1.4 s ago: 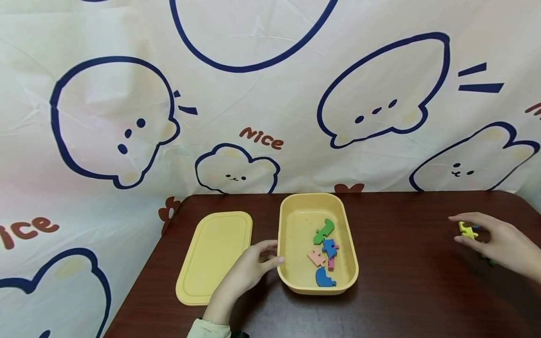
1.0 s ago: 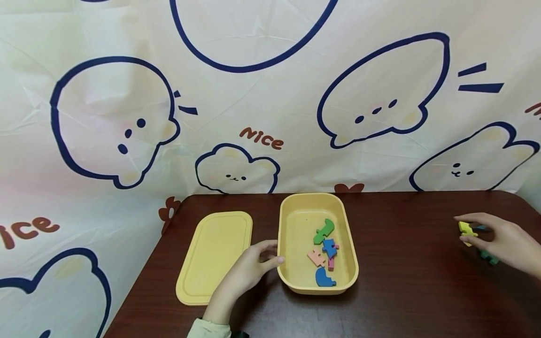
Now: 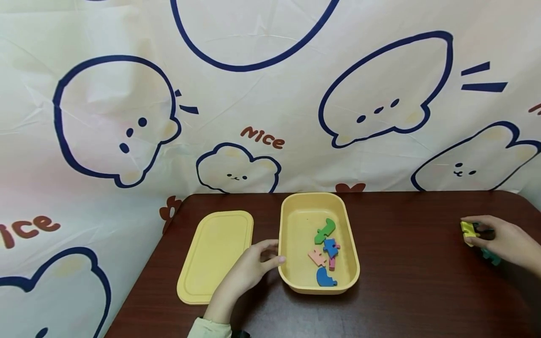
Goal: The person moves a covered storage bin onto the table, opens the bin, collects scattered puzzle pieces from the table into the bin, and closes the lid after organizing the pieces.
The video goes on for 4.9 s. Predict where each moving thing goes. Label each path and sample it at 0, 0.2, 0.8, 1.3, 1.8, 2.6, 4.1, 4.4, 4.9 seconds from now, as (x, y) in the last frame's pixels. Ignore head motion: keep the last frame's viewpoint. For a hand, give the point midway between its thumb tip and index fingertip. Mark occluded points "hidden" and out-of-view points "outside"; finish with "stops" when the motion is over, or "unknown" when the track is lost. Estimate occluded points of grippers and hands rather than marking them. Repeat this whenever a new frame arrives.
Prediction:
yellow puzzle piece: (468, 231) (469, 230) (468, 232) (468, 232) (466, 232) (459, 231) (410, 228) (400, 227) (383, 224)
right hand: (461, 230) (460, 230) (456, 232) (456, 231) (454, 231) (445, 230) (398, 227) (389, 228) (372, 224)

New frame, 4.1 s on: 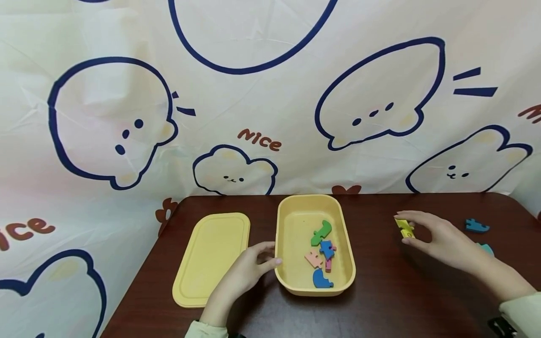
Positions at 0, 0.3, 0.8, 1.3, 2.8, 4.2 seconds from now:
yellow puzzle piece: (405, 229) (395, 229) (379, 225) (368, 225) (327, 234) (303, 252)
right hand: (393, 229) (384, 229) (368, 225) (357, 225) (315, 239) (290, 255)

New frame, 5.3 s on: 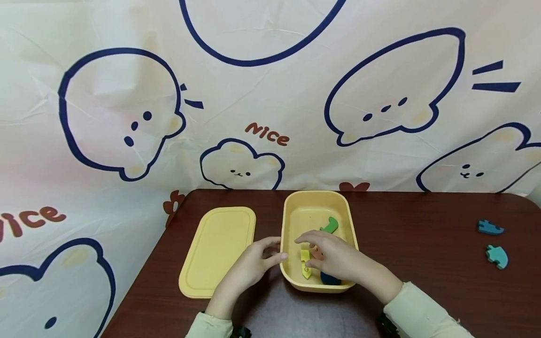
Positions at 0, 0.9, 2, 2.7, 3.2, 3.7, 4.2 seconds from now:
right hand: (295, 253) (303, 250) (353, 230) (402, 224) (424, 218) (451, 213) (471, 208)

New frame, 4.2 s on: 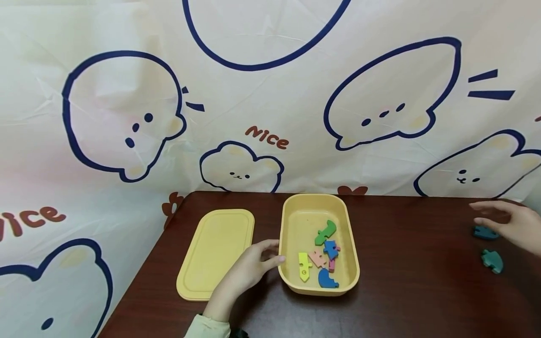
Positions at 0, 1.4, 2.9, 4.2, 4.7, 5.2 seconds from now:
dark teal-blue puzzle piece: (484, 233) (482, 230) (469, 223) (385, 217) (353, 223) (335, 228)
right hand: (467, 212) (478, 228) (460, 219) (376, 213) (344, 219) (325, 226)

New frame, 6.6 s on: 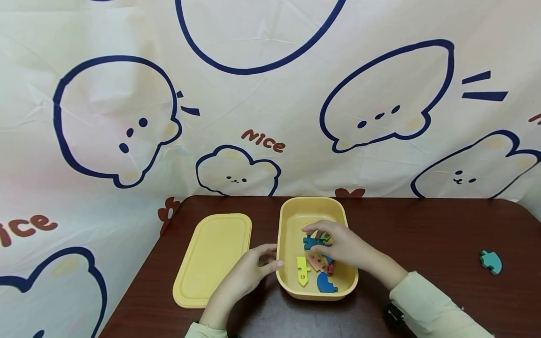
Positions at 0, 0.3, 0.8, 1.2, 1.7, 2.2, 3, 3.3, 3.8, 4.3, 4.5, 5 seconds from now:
dark teal-blue puzzle piece: (311, 243) (310, 242) (309, 243) (303, 251) stops
right hand: (300, 241) (299, 240) (298, 241) (299, 240) (303, 238) (310, 235) (335, 233) (343, 234) (359, 235) (371, 238) (377, 240) (392, 241)

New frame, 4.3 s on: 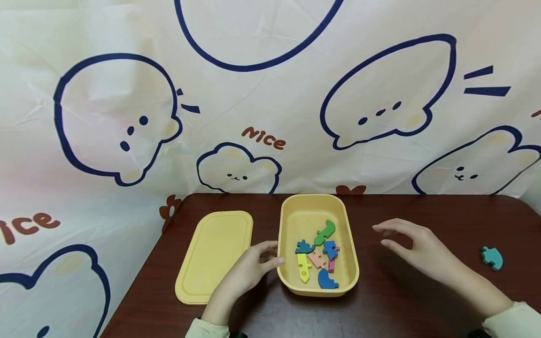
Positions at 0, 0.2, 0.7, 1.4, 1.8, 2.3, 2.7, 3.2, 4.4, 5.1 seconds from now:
right hand: (372, 235) (378, 236) (393, 238) (423, 241) (441, 245) (459, 247) (467, 250) (476, 252) (479, 255) (479, 251)

